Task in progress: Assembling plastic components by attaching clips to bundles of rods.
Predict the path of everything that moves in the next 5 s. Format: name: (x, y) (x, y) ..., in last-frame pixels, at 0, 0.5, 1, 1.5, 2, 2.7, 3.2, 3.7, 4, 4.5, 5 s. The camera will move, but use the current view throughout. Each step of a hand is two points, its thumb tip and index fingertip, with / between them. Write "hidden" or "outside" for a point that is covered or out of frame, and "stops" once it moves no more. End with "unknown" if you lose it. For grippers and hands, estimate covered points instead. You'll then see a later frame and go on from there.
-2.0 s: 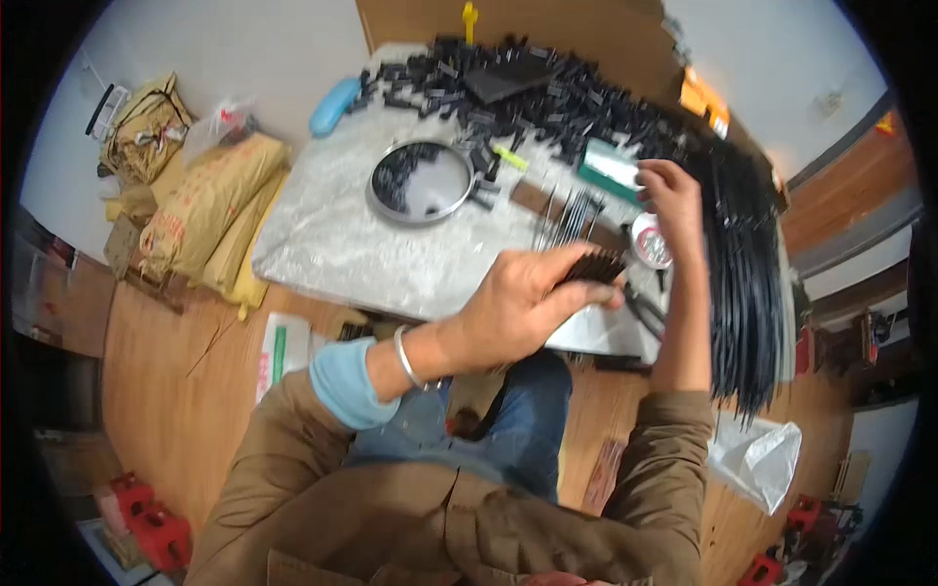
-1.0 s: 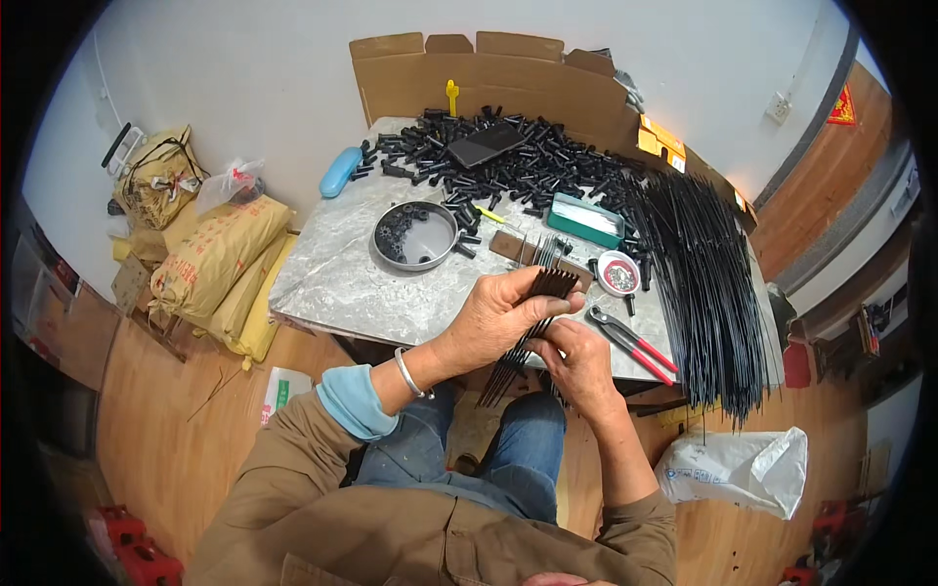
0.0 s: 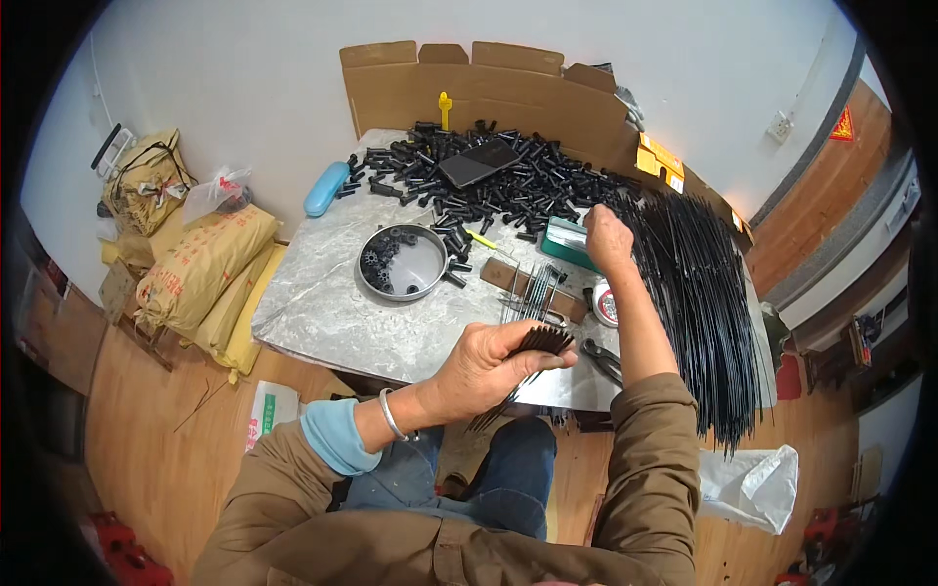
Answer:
bundle of black hinged rods: (531, 352) (518, 360) (517, 362) (520, 363) (534, 373) (524, 367) (537, 373) (541, 374) (543, 366) (547, 367) (549, 376)
thin silver wire: hidden (575, 329) (571, 325) (570, 323) (586, 334) (569, 330) (588, 317) (600, 310) (607, 286) (612, 270) (623, 287)
thin silver wire: hidden hidden hidden hidden hidden hidden hidden hidden hidden (595, 241) (579, 291)
left hand: (551, 357)/(567, 345) (546, 341)/(560, 328) (552, 343)/(562, 330) (551, 344)/(562, 330) (567, 360)/(581, 348) (553, 369)/(567, 347) (544, 398)/(556, 362) (529, 411)/(544, 343) (526, 412)/(534, 340) (532, 411)/(536, 338) unknown
right hand: (591, 221)/(593, 217) (600, 344)/(596, 332) (601, 349)/(588, 328) (605, 348)/(589, 328) (610, 343)/(610, 333) (571, 343)/(580, 326) (558, 324)/(568, 321) (575, 260)/(573, 256) (559, 244)/(560, 245) (600, 242)/(606, 241) (592, 289)/(586, 282)

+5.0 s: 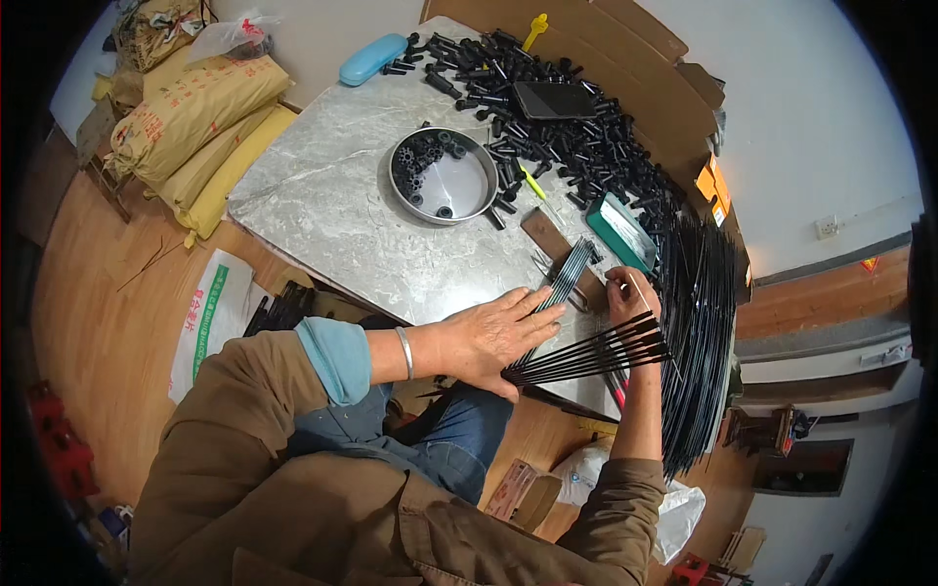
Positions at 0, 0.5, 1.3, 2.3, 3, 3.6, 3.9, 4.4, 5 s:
thin silver wire: (665, 306) (668, 328) (673, 329) stops

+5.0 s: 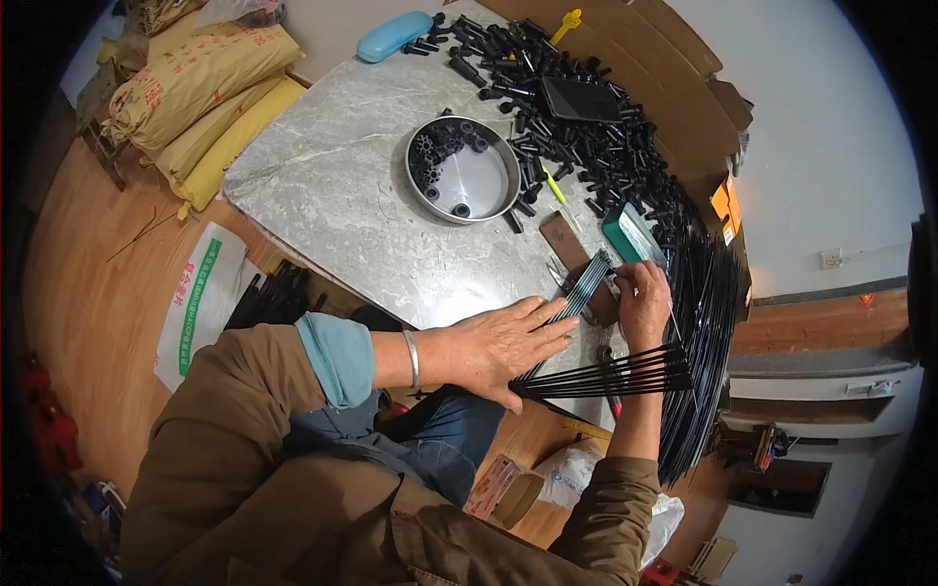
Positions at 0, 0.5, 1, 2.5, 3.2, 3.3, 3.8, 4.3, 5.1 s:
bundle of black hinged rods: (560, 384) (560, 381) (558, 378) (521, 359) (520, 357) (519, 357) (522, 358) stops
thin silver wire: (683, 352) (680, 345) (675, 346) (553, 314) (550, 318) (549, 318) (555, 317) (559, 319) (568, 324)
left hand: (519, 406)/(566, 337) (518, 405)/(566, 337) (516, 402)/(565, 336) (493, 414)/(561, 354) stops
right hand: (624, 280)/(623, 275) (617, 272)/(617, 265) (619, 273)/(620, 267) (622, 305)/(616, 294) (621, 298)/(613, 290) (623, 294)/(616, 287) stops

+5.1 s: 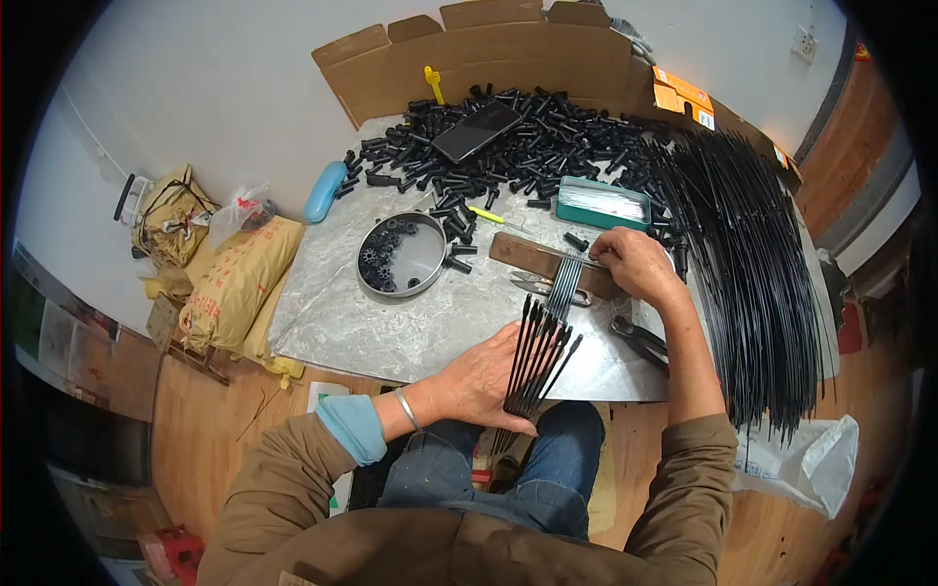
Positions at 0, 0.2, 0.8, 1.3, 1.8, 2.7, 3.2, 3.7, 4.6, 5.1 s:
bundle of black hinged rods: (532, 374) (532, 374) (534, 374) (542, 365) (354, 265) (438, 519) (547, 355) (488, 417) (499, 511) (504, 506)
thin silver wire: (555, 319) (557, 320) (561, 319) (541, 360) (497, 439) (531, 526) (509, 457) (489, 389) (520, 441) (535, 443)
thin silver wire: (572, 256) (568, 255) (564, 253) (574, 259) (567, 367) (540, 522) (510, 452) (482, 382) (519, 431) (539, 432)
left hand: (530, 433)/(562, 349) (530, 433)/(561, 349) (531, 433)/(561, 348) (534, 426)/(565, 346) (404, 322)/(464, 277) (469, 522)/(457, 532) (548, 387)/(560, 386) (480, 440)/(497, 433) (536, 458)/(546, 435) (531, 454)/(554, 432)
right hand: (608, 255)/(601, 256) (606, 254)/(600, 253) (600, 241)/(599, 234) (595, 259)/(589, 238) (499, 409)/(469, 388) (483, 499)/(488, 481) (501, 462)/(496, 428) (475, 515)/(473, 500) (562, 445)/(564, 440) (574, 442)/(578, 448)

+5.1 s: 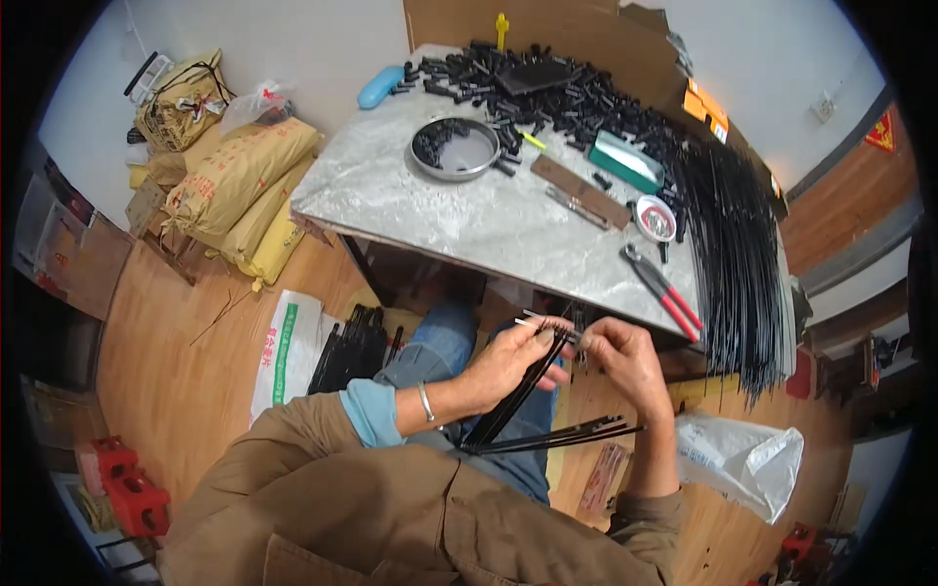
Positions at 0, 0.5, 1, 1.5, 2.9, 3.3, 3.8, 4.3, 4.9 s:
bundle of black hinged rods: (513, 396) (517, 389) (525, 379) (530, 361) (508, 379) (502, 371) stops
thin silver wire: (551, 333) (565, 337) (566, 331) (554, 324) (537, 323) stops
thin silver wire: (557, 322) (571, 330) (572, 324) (561, 316) (547, 315) stops
black plastic runner sleeve: hidden hidden hidden hidden (507, 278) (498, 272) (492, 271) (489, 268) (486, 266)
left hand: (554, 335)/(568, 327) (550, 337)/(555, 338) (496, 175)/(508, 169) (449, 81)/(453, 73) (522, 284)/(526, 288) (518, 282)/(518, 281) (510, 277)/(514, 279) stops
right hand: (586, 338)/(587, 347) (574, 388)/(562, 366) (537, 348)/(524, 345) (541, 333)/(527, 333) (520, 342)/(508, 331) (515, 336)/(502, 326) (510, 336)/(498, 332) stops

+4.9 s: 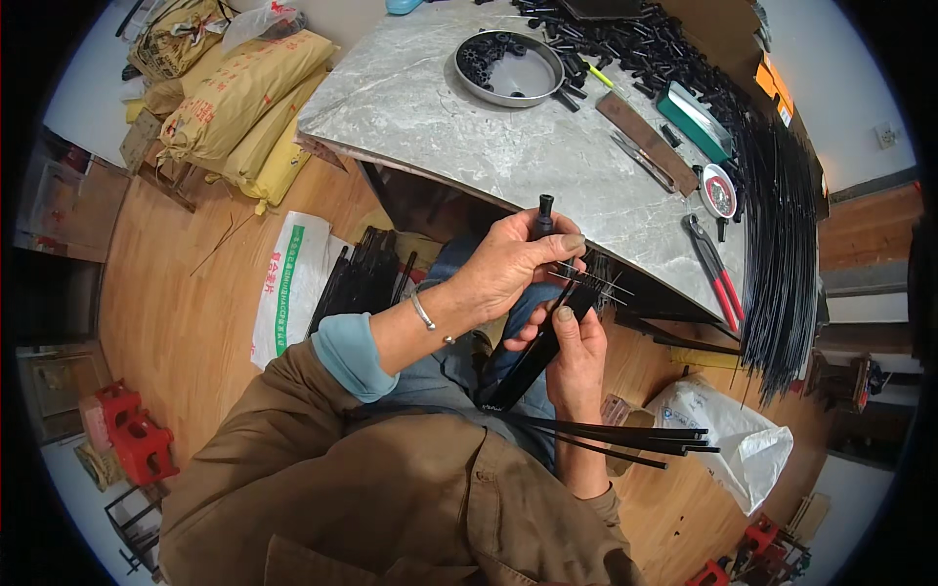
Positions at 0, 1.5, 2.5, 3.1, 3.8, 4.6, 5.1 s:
bundle of black hinged rods: (545, 344) (540, 346) (542, 337) (540, 344) (548, 349) (543, 360) (541, 365)
thin silver wire: (588, 287) (586, 286) (580, 284) (567, 278) (571, 285) (576, 291) (585, 290)
black plastic runner sleeve: (542, 218) (542, 217) (531, 252) (529, 257) (529, 263) (518, 205) (610, 242)
left hand: (573, 239)/(572, 234) (572, 238)/(577, 238) (559, 280)/(562, 264) (559, 284)/(564, 266) (567, 291)/(571, 276) (550, 209)/(568, 227) (626, 254)/(622, 252)
right hand: (564, 306)/(550, 299) (559, 304)/(549, 300) (551, 306)/(541, 300) (550, 308)/(525, 308) (548, 317)/(548, 299) (565, 306)/(565, 297) (572, 303)/(569, 294)

